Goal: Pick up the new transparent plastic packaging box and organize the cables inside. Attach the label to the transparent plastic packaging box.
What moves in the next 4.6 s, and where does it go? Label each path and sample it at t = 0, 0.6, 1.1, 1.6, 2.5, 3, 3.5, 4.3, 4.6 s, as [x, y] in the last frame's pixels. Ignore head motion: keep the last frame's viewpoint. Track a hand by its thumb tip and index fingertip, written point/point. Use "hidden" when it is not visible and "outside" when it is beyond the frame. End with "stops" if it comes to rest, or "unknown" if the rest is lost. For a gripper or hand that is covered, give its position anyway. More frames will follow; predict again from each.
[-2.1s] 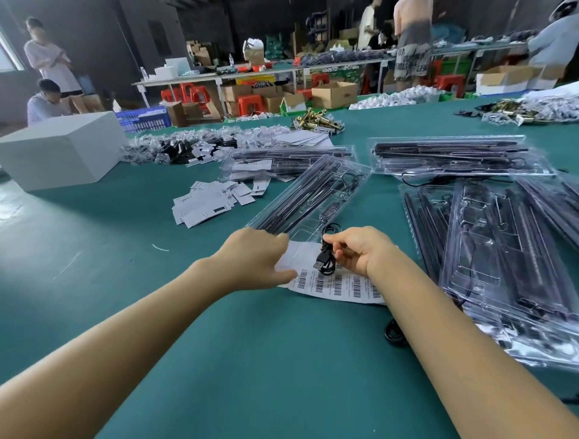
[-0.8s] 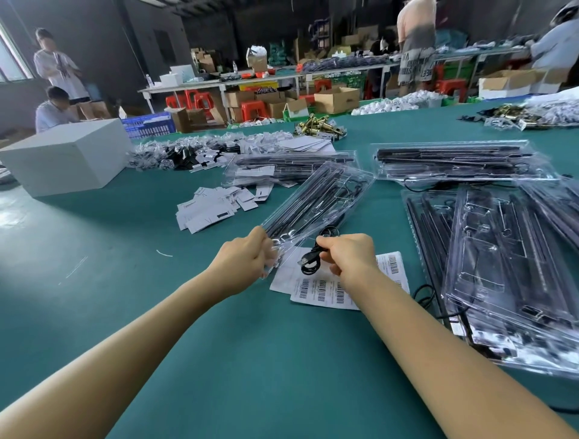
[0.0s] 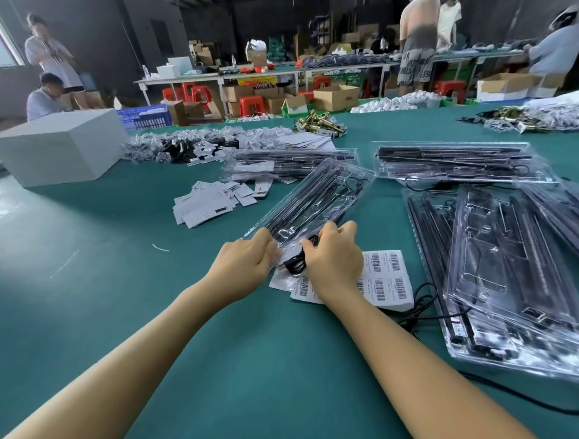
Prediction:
small white product card: hidden hidden hidden hidden hidden hidden hidden [203, 210] [221, 174]
left hand: [274, 241]/[265, 250] [290, 285]/[292, 276] [300, 280]/[293, 275] [268, 302]/[273, 298] [306, 278]/[288, 253] [306, 279]/[289, 263] [304, 276]/[289, 270] [285, 296]/[287, 268] [298, 277]/[297, 267]
right hand: [308, 235]/[323, 241] [306, 234]/[333, 235] [300, 253]/[315, 250] [298, 249]/[318, 248] [304, 238]/[319, 242] [344, 224]/[343, 221] [236, 210]/[245, 201] [217, 221]/[208, 218] [233, 179]/[233, 180]

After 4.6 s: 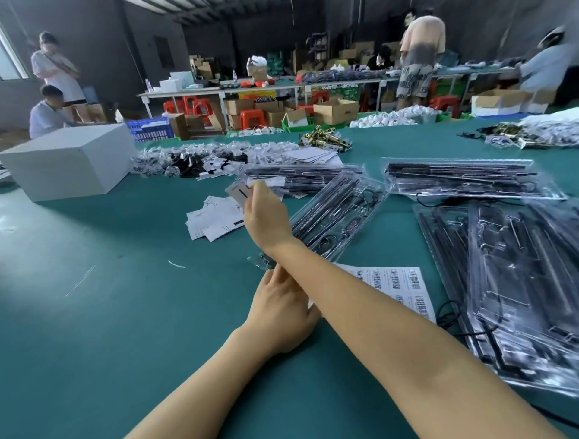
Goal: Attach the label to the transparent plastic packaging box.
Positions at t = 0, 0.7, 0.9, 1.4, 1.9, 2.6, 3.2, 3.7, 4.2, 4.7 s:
small white product card: [241, 192] [354, 250] [355, 258] [340, 253] [338, 255] [343, 259] [326, 256] [324, 258] [320, 255] [324, 253]
left hand: [321, 295]/[316, 284] [330, 296]/[308, 285] [332, 295]/[309, 285] [333, 298]/[310, 279] [337, 296]/[307, 267] [330, 276]/[310, 273] [335, 282]/[309, 289] [337, 291]/[307, 288] [337, 298]/[312, 277] [340, 311]/[313, 281]
right hand: [253, 196]/[252, 198] [362, 256]/[354, 240] [363, 263]/[360, 248] [353, 259]/[350, 244] [349, 254]/[348, 242] [350, 255]/[356, 257] [339, 246]/[349, 241] [334, 249]/[337, 252] [320, 265]/[320, 264] [311, 279]/[307, 255]

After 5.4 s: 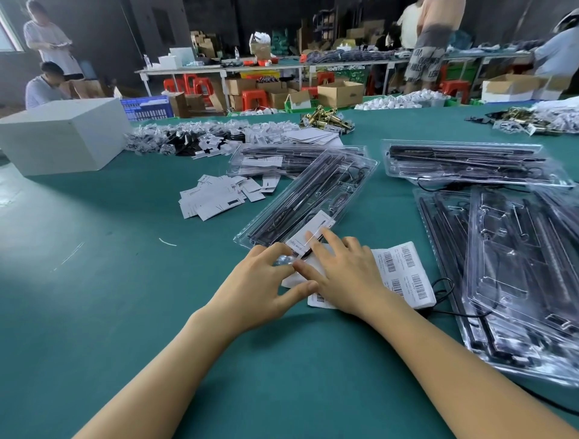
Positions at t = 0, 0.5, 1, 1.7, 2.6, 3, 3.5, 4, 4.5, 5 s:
clear plastic blister package with black rods: [309, 201] [310, 201] [316, 204] [320, 204] [315, 204] [317, 206] [319, 196] [306, 174] [350, 187] [352, 184]
coiled black USB cable: hidden hidden hidden hidden hidden hidden hidden [283, 198] [300, 222] [301, 219]
small white product card: [310, 233] [311, 234] [319, 237] [329, 238] [310, 236] [309, 241] [306, 238] [280, 217] [295, 239] [295, 237]
left hand: [316, 283]/[303, 279] [315, 280]/[305, 273] [313, 286]/[307, 280] [317, 280]/[329, 272] [285, 257]/[288, 265] [280, 266]/[284, 263] [271, 246]/[278, 251] [232, 222]/[239, 227] [253, 243]/[260, 243] [252, 241]/[259, 242]
right hand: [299, 262]/[306, 229] [296, 261]/[306, 233] [337, 232]/[347, 228] [334, 236]/[338, 249] [318, 242]/[328, 240] [316, 245]/[327, 243] [321, 223]/[321, 231] [308, 214]/[304, 210] [318, 228]/[327, 220] [319, 227]/[330, 216]

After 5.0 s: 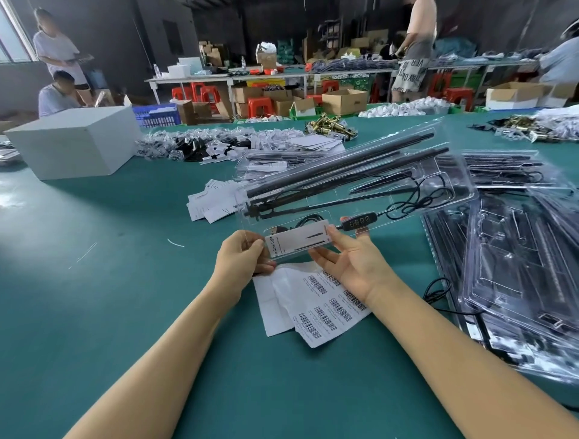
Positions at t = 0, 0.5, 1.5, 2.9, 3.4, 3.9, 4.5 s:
clear plastic blister package with black rods: [353, 188] [353, 197] [297, 80] [315, 235] stops
small white product card: [298, 239] [294, 240] hidden [360, 247] [358, 248] hidden hidden
white sheet of barcode stickers: [314, 300] [314, 300] [314, 300] [314, 300] [324, 305] [337, 227] [323, 245]
left hand: [256, 242]/[263, 243] [257, 239]/[263, 235] [247, 222]/[263, 238] [241, 240]/[242, 250] [243, 243]/[239, 245] [244, 239]/[240, 234] [294, 250]/[288, 230]
right hand: [321, 229]/[332, 219] [325, 233]/[332, 227] [365, 166]/[358, 148] [343, 254]/[378, 257] [356, 275]/[368, 264] [376, 210]/[376, 208] [352, 220]/[353, 220]

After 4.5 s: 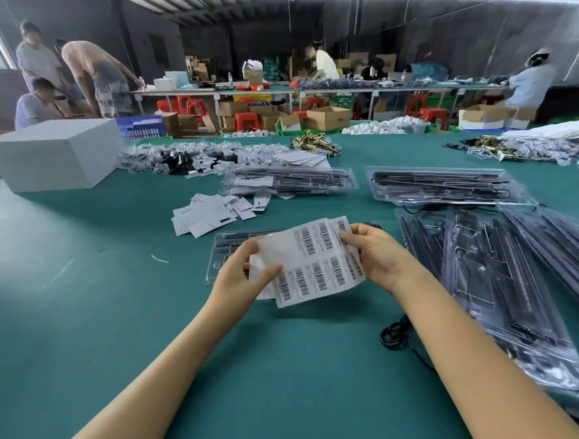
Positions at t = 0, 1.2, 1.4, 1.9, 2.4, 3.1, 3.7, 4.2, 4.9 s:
white sheet of barcode stickers: [308, 262] [303, 282] [303, 281] [310, 284] [307, 279] [313, 280] [363, 307] [345, 303] [345, 303]
small barcode label: hidden hidden hidden [295, 249] [302, 238] [341, 199] [362, 206] [330, 241] [281, 264]
left hand: [280, 265]/[274, 245] [278, 251]/[278, 254] [280, 253]/[280, 253] [290, 255]/[296, 250] [286, 259]/[294, 244] [281, 267]/[303, 254] [340, 276]/[368, 268] [310, 257]/[308, 246] [273, 255]/[279, 253]
right hand: [336, 235]/[337, 235] [286, 268]/[293, 244] [287, 265]/[294, 242] [292, 256]/[297, 250] [302, 245]/[305, 244] [340, 219]/[341, 205] [363, 211]/[375, 199] [323, 243]/[329, 235] [286, 253]/[294, 250]

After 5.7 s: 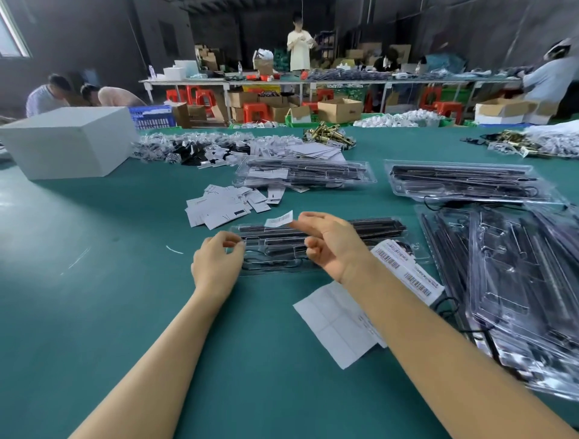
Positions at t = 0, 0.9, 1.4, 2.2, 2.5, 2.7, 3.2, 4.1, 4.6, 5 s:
clear plastic blister package with black rods: [321, 244] [321, 244] [321, 244] [321, 244] [321, 244] [321, 244] [321, 244] [315, 205] [389, 170] [352, 206]
small white product card: hidden hidden hidden hidden hidden hidden hidden hidden [315, 229] [300, 232]
small barcode label: [280, 220] [267, 244] [269, 246] [269, 251] [269, 253] [269, 253] [269, 253] hidden hidden hidden
left hand: [238, 241]/[241, 240] [251, 235]/[252, 245] [251, 236]/[249, 245] [252, 240]/[248, 246] [250, 243]/[241, 242] [250, 241]/[246, 224] [247, 246]/[241, 228] [232, 217]/[251, 214] [270, 233]/[273, 230] [256, 229]/[252, 235]
right hand: [296, 222]/[299, 218] [279, 238]/[277, 235] [280, 236]/[283, 243] [279, 241]/[285, 247] [287, 241]/[286, 228] [259, 257]/[256, 237] [268, 267]/[284, 235] [320, 232]/[320, 206] [395, 183]/[383, 183] [381, 212]/[366, 215]

